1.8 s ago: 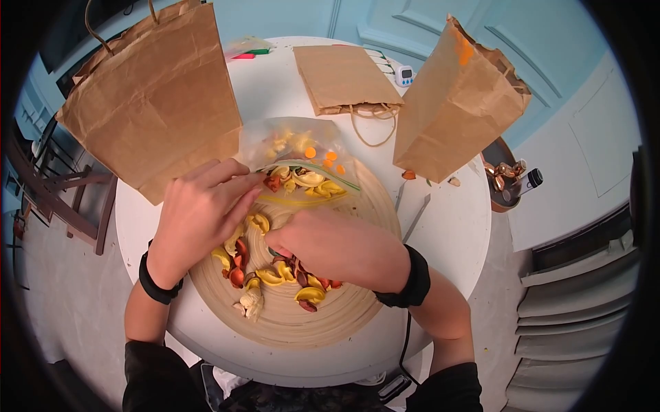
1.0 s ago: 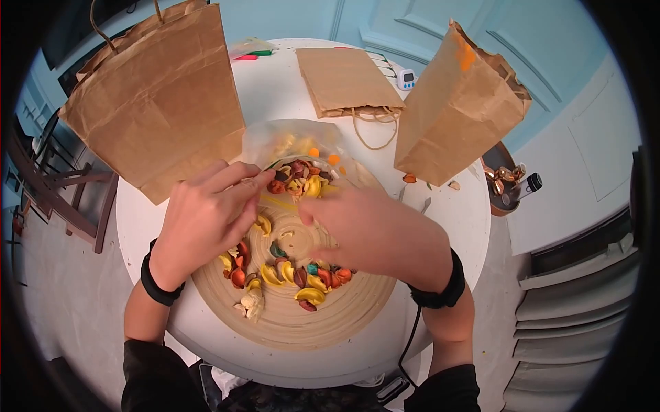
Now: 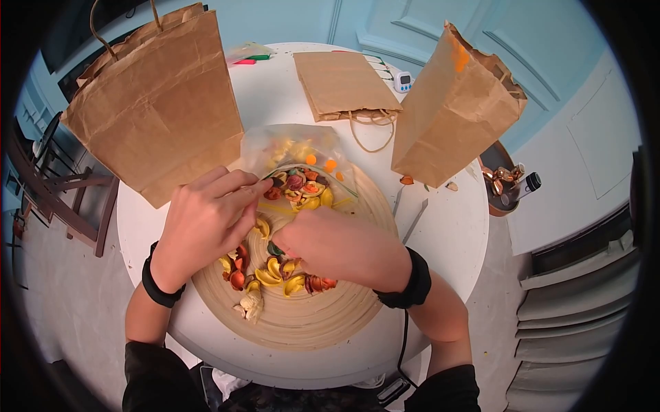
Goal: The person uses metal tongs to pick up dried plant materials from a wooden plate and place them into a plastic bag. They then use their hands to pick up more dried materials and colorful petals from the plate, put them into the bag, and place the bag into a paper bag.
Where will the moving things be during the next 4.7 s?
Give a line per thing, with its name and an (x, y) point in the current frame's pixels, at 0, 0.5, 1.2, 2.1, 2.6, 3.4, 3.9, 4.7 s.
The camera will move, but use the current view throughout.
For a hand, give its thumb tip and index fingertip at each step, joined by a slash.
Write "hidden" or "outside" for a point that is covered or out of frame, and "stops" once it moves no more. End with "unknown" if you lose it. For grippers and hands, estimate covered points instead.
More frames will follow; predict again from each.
clear zip bag with orange dots: (297, 165) (287, 151) (295, 164) (294, 164) (289, 153) (291, 152) (288, 145) (288, 145)
bunch of colorful dried petals: (286, 273) (279, 272) (275, 273) (269, 267) (291, 202) (290, 209) (290, 209) (281, 208)
left hand: (246, 202)/(267, 186) (247, 205)/(266, 188) (259, 212)/(266, 190) (262, 213)/(265, 197) (260, 217)/(269, 195) (265, 219)/(269, 197) (271, 228)/(264, 202) (267, 224)/(259, 207)
right hand: (293, 254)/(300, 249) (306, 193)/(303, 181) (306, 290)/(283, 249) (296, 264)/(277, 252) (310, 198)/(294, 183) (306, 204)/(294, 191) (295, 202)/(284, 190) (283, 207)/(277, 194)

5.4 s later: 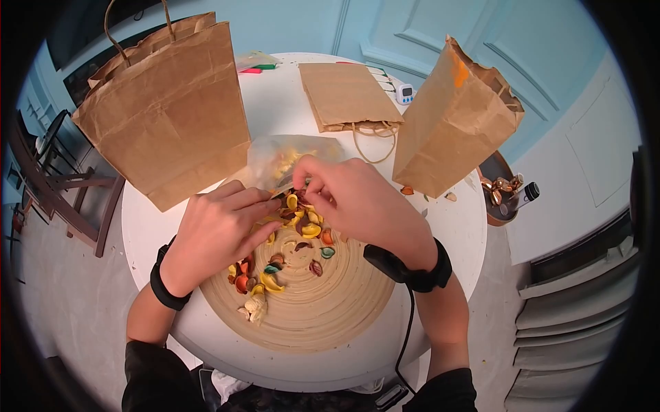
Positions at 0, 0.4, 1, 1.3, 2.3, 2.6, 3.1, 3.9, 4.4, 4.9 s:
clear zip bag with orange dots: (289, 162) (299, 172) (298, 173) (299, 173) (299, 173) (300, 173) (294, 162) (301, 171) stops
bunch of colorful dried petals: (301, 216) (306, 220) (298, 232) (292, 248) (281, 277) (283, 275) (270, 278) (270, 278) (270, 278) (277, 278)
left hand: (274, 227)/(274, 207) (273, 223)/(273, 207) (269, 225)/(272, 209) (269, 226)/(272, 209) (272, 224)/(270, 212) (272, 224)/(270, 212) (267, 222)/(276, 207) (259, 221)/(264, 211) (262, 212)/(258, 208) (261, 213)/(259, 208)
right hand: (311, 195)/(306, 186) (335, 241)/(337, 227) (324, 261)/(317, 238) (314, 280)/(300, 236) (298, 273)/(297, 266) (308, 269)/(305, 264) (314, 207)/(309, 202) (320, 270)/(318, 260) (327, 243)/(331, 226) (299, 274)/(295, 259)

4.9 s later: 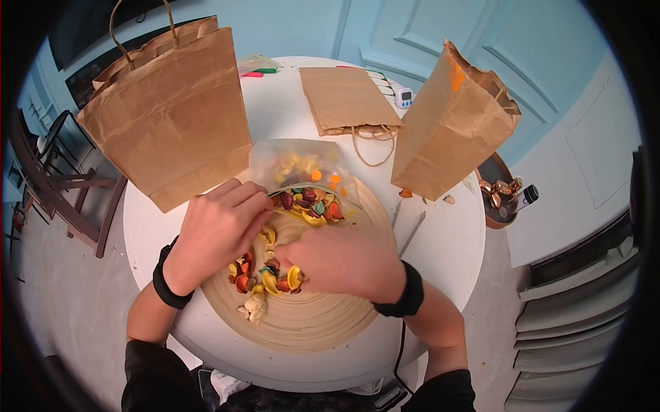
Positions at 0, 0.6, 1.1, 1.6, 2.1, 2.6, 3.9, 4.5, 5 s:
clear zip bag with orange dots: (300, 174) (296, 170) (286, 163) (292, 164) (281, 177) (269, 182) (278, 175) (274, 170) (285, 182)
bunch of colorful dried petals: (276, 278) (261, 278) (261, 278) (261, 278) (261, 278) (248, 279) (261, 287) stops
left hand: (261, 215)/(259, 210) (259, 214)/(258, 209) (247, 192)/(248, 188) (250, 196)/(252, 192) (255, 200)/(249, 195) (257, 200)/(248, 199) (264, 210)/(258, 203) stops
right hand: (298, 275)/(294, 260) (319, 229)/(328, 208) (303, 189)/(317, 176) (305, 217)/(316, 199) (282, 299)/(267, 252) (268, 289)/(233, 260) (320, 225)/(315, 218) (288, 234)/(287, 224) (273, 314)/(244, 273)

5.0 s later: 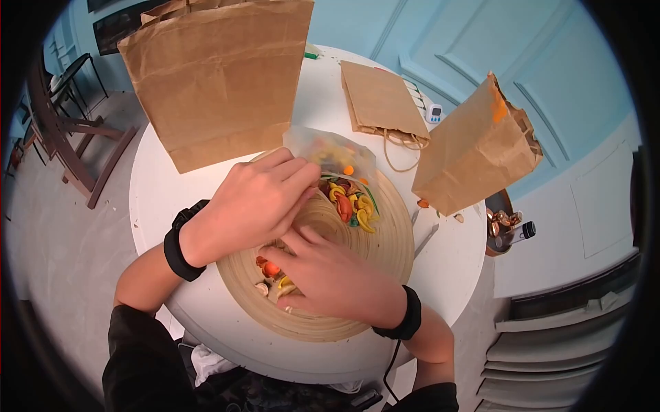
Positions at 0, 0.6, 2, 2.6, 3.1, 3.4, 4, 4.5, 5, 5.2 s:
bunch of colorful dried petals: (278, 274) (278, 268) hidden (321, 278) (321, 278) (321, 278) (321, 278) (308, 287) (313, 282) (324, 270)
left hand: (308, 193)/(302, 185) (309, 194)/(302, 187) (310, 199)/(304, 193) stops
right hand: (285, 299)/(265, 251) (291, 305)/(263, 273) (291, 289)/(281, 282) (375, 211)/(371, 208) (365, 202)/(361, 196) (354, 226)/(353, 216) (341, 243)/(342, 214) (318, 301)/(299, 284) (319, 289)/(318, 281) (329, 274)/(323, 269)

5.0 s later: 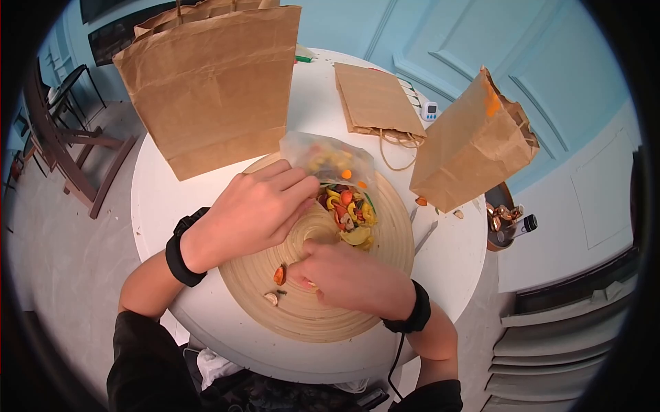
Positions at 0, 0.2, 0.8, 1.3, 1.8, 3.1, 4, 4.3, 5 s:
clear zip bag with orange dots: (331, 169) (331, 169) (321, 159) (321, 160) (319, 158) (332, 169) (325, 160) stops
bunch of colorful dried petals: (312, 282) (323, 270) (352, 187) (352, 188) (337, 196) (339, 211) stops
right hand: (319, 289)/(318, 282) (328, 274)/(322, 270) (346, 197)/(346, 185) (352, 196)/(347, 183) (346, 189)/(342, 175) (301, 294)/(294, 287) (352, 200)/(346, 190) (347, 203)/(342, 193) (352, 203)/(348, 190)

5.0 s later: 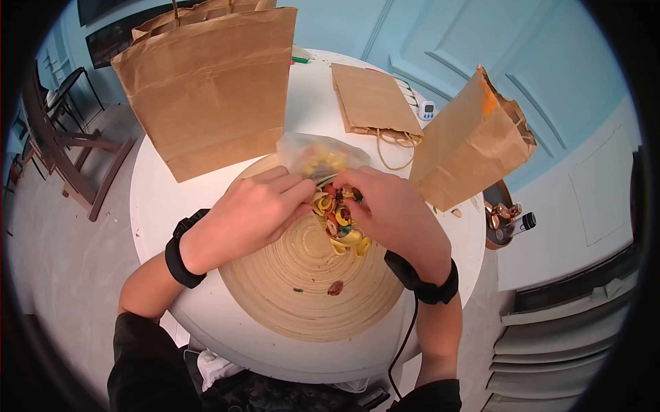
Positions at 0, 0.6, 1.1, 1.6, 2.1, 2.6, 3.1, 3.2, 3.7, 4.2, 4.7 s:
clear zip bag with orange dots: (324, 163) (327, 169) (326, 168) (324, 170) (342, 168) (377, 137) (376, 179) (373, 182) (370, 184) (370, 190) (376, 203)
bunch of colorful dried petals: (337, 211) (338, 212) (337, 209) (332, 199) (362, 180) (423, 150) (420, 243) (420, 244) (418, 242) (421, 247) (420, 252)
left hand: (308, 211)/(300, 203) (305, 212)/(299, 204) (306, 213)/(300, 205) (307, 212)/(299, 204) (300, 175)/(291, 169) (355, 93)/(338, 100) (352, 61)/(339, 67) (341, 64)/(324, 68) (295, 99)/(304, 80) (313, 121)/(318, 90) (320, 141)/(323, 117)
right hand: (349, 203)/(345, 189) (347, 249)/(346, 236) (342, 242)/(351, 232) (347, 214)/(353, 204) (360, 192)/(372, 177) (410, 158)/(422, 149) (445, 154)/(451, 149) (445, 156)/(450, 152) (441, 172)/(437, 145) (437, 172)/(439, 145) (420, 180)/(424, 159)

